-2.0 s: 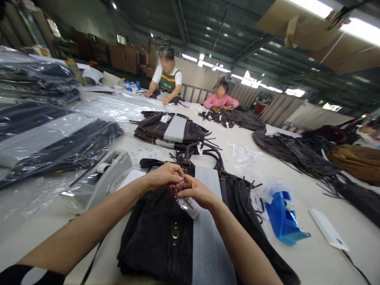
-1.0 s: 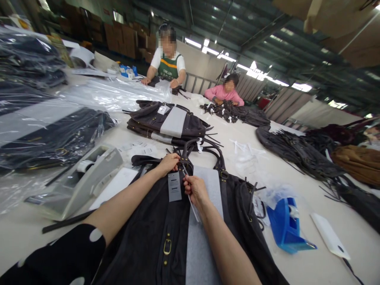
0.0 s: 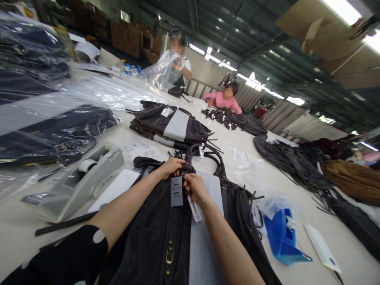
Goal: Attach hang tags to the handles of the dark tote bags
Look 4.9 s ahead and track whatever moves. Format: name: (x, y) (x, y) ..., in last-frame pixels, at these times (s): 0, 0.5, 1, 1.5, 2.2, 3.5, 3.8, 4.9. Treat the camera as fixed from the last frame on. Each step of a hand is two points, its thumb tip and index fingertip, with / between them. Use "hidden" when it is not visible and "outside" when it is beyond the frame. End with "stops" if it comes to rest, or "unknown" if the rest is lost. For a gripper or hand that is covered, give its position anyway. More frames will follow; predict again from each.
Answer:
gray and white hang tags on a string: (185, 198) (185, 197) (184, 197) (179, 189) (179, 189) (180, 184) (176, 179) (174, 192)
left hand: (182, 168)/(188, 164) (183, 166)/(188, 164) (182, 164)/(183, 164) (175, 157)/(175, 158) (176, 158)/(175, 158) (178, 184)/(174, 183) (180, 190)/(179, 187) (150, 229)/(148, 207)
right hand: (185, 176)/(186, 178) (185, 171)/(185, 174) (184, 172)/(185, 173) (184, 164)/(181, 161) (185, 163)/(182, 162) (178, 182)/(180, 180) (175, 180)/(179, 179) (248, 228)/(247, 218)

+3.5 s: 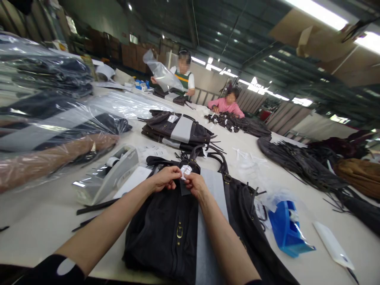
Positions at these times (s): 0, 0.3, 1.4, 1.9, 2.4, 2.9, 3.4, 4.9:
dark tote bag with gray paper band: (201, 226) (201, 226) (200, 227) (191, 226) (190, 222) (190, 213) (189, 208) (191, 208)
gray and white hang tags on a string: (186, 177) (183, 173) (180, 183) stops
left hand: (184, 174)/(181, 175) (186, 179)/(185, 178) (163, 206)/(161, 193) unknown
right hand: (184, 175)/(186, 174) (182, 173)/(185, 173) (247, 212)/(247, 205) (266, 240)/(268, 246) (263, 245)/(261, 250) (269, 223)/(260, 222) (244, 211)/(238, 202) (273, 254)/(262, 236)

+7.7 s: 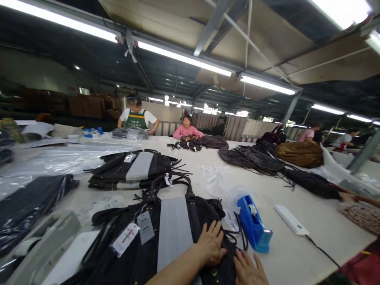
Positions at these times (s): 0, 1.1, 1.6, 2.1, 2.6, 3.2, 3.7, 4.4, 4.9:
dark tote bag with gray paper band: (167, 241) (167, 270) (169, 266) (169, 269) (169, 267) (170, 266) (168, 265) (173, 262) (171, 262)
left hand: (229, 253)/(226, 232) outside outside outside outside outside outside (110, 282)/outside (96, 272)/(100, 275)

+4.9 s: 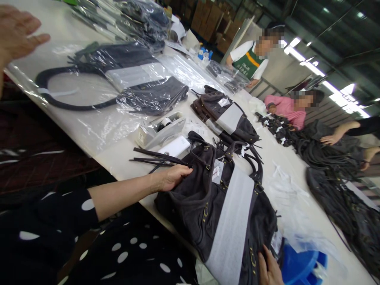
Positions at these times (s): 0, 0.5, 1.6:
left hand: (196, 175)/(195, 177) (188, 178)/(185, 174) (218, 188)/(208, 182)

